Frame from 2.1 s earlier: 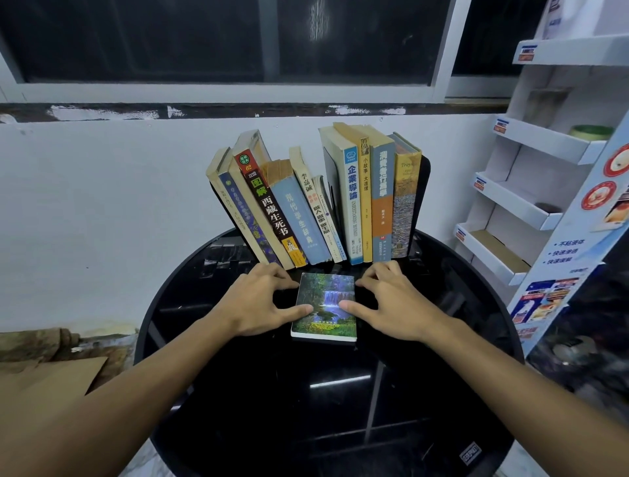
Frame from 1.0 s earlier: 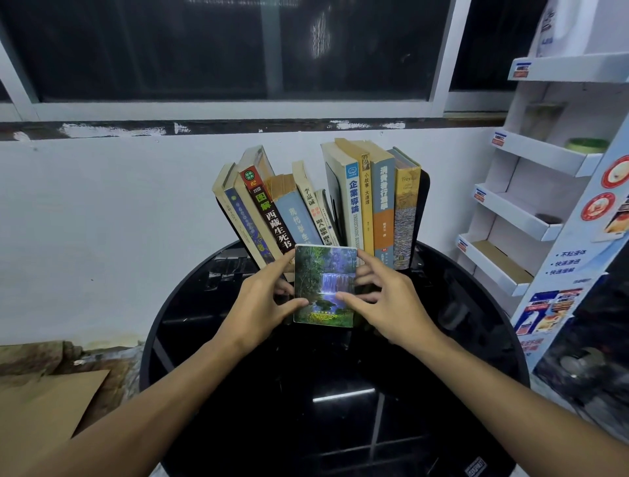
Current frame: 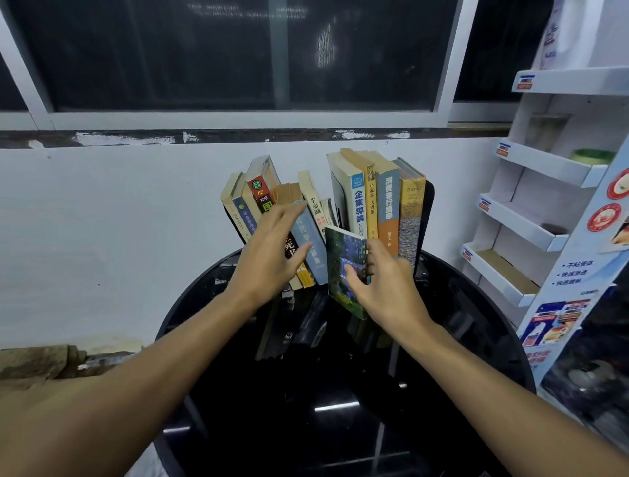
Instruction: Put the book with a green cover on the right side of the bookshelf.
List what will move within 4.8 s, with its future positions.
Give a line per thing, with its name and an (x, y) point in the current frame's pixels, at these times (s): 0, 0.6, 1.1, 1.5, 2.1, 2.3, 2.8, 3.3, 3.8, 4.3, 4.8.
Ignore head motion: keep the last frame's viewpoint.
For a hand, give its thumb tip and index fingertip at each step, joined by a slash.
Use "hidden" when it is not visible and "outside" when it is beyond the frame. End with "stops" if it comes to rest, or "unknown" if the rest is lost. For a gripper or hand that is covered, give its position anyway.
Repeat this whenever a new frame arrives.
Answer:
small green waterfall-cover book: (346, 270) (352, 247) (349, 226) (337, 211) (333, 197) (331, 195) (329, 202) (331, 219) (338, 233) (340, 238) (342, 241)
left hand: (310, 242)/(303, 202) (322, 220)/(312, 188) (317, 220)/(310, 195) (316, 219)/(309, 193) (317, 219)/(310, 193) (317, 218)/(310, 192) stops
right hand: (347, 265)/(358, 247) (353, 245)/(360, 227) (349, 221)/(356, 205) (339, 209)/(345, 196) (337, 198)/(342, 186) (337, 195)/(342, 185) (333, 203)/(340, 189) (325, 222)/(329, 198) (344, 255)/(330, 201) (348, 260)/(339, 211) (348, 262)/(341, 212)

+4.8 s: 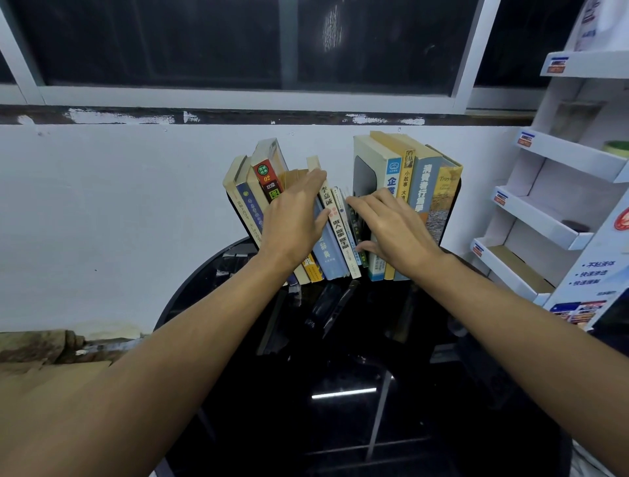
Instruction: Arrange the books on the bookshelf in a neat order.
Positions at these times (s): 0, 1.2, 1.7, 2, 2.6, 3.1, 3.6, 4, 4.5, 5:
cream paperback book: (241, 210) (241, 210) (239, 204) (239, 201) (282, 196) (280, 195) (280, 193) (278, 190) (278, 188) (277, 185)
book with indigo and cream spine: (253, 206) (253, 206) (260, 221) (264, 224) (296, 208) (294, 207) (294, 205) (293, 200) (292, 194) (291, 191)
book with black and red spine: (268, 184) (268, 184) (288, 223) (290, 225) (317, 220) stops
thick light-blue dictionary: (328, 250) (328, 250) (305, 232) (304, 232) (331, 228) stops
slim white book with black title: (338, 226) (338, 226) (340, 232) (339, 232) (356, 228) stops
left hand: (330, 209)/(324, 174) (305, 253)/(275, 199) (286, 251)/(228, 208) (292, 246)/(233, 205) (322, 243)/(271, 201) (325, 251)/(275, 204) (328, 244)/(279, 199) stops
right hand: (360, 257)/(356, 202) (333, 215)/(324, 169) (252, 190)/(231, 149) (245, 195)/(223, 166) (290, 189)/(275, 165) (288, 185)/(274, 165) (289, 185)/(272, 165) (295, 188)/(272, 164) (297, 191)/(272, 165) (302, 196)/(272, 162)

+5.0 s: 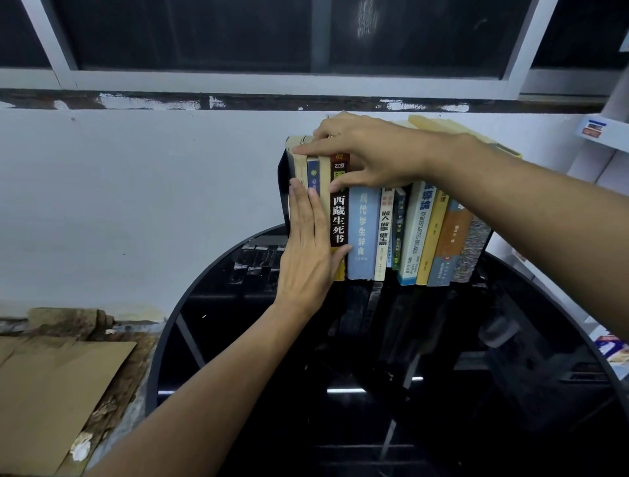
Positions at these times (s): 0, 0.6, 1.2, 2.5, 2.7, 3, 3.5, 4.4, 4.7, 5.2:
small green waterfall-cover book: (398, 229) (398, 229) (398, 229) (398, 229) (398, 229) (398, 229) (398, 229) (398, 241) stops
right hand: (329, 188)/(296, 147) (354, 172)/(342, 114) (378, 189)/(376, 157) (409, 212)/(402, 162) (398, 204)/(401, 137) (394, 201)/(392, 137) (397, 221)/(393, 187) (393, 207)/(389, 191) (396, 206)/(392, 197) (397, 207)/(393, 196)

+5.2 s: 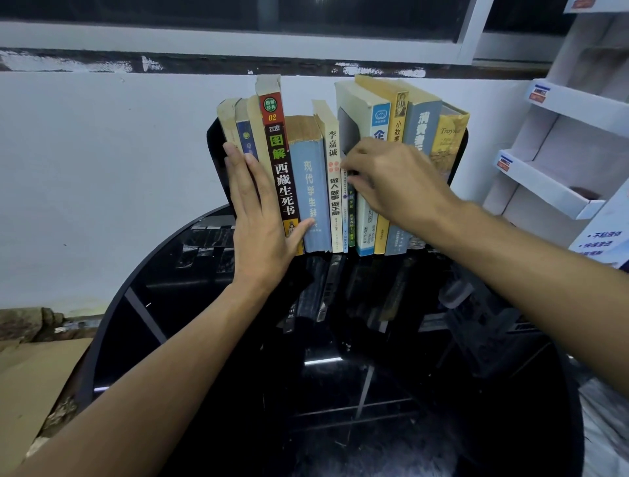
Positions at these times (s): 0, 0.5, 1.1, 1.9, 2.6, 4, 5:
cream paperback book: (231, 136) (230, 137) (232, 137) (228, 144) (233, 188) stops
book with indigo and cream spine: (250, 143) (249, 142) (250, 141) (247, 149) (248, 188) stops
left hand: (314, 212)/(243, 157) (314, 214)/(243, 156) (318, 212)/(243, 155) (315, 215)/(247, 161) (370, 217)/(299, 148) (383, 218)/(319, 149) (382, 214)/(326, 150)
right hand: (350, 174)/(346, 162) (353, 181)/(354, 166) (362, 189)/(360, 178) (361, 162)/(354, 136) (366, 139)/(357, 93) (382, 163)/(363, 92) (375, 163)/(361, 90)

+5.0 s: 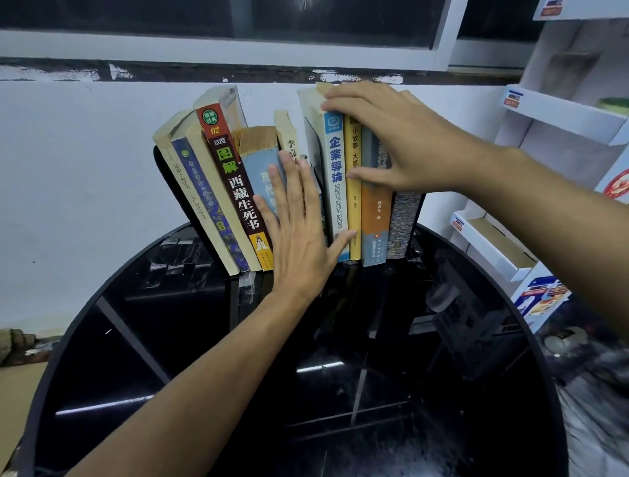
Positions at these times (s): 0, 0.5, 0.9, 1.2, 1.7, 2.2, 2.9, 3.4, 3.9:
left hand: (358, 224)/(296, 161) (377, 227)/(319, 162) (374, 225)/(323, 164) (373, 224)/(323, 164) (370, 224)/(321, 162) (394, 234)/(349, 168) stops
right hand: (347, 173)/(330, 98) (366, 186)/(349, 88) (363, 184)/(348, 92) (361, 183)/(349, 93) (368, 182)/(360, 87) (409, 167)/(403, 117) (400, 165)/(395, 119) stops

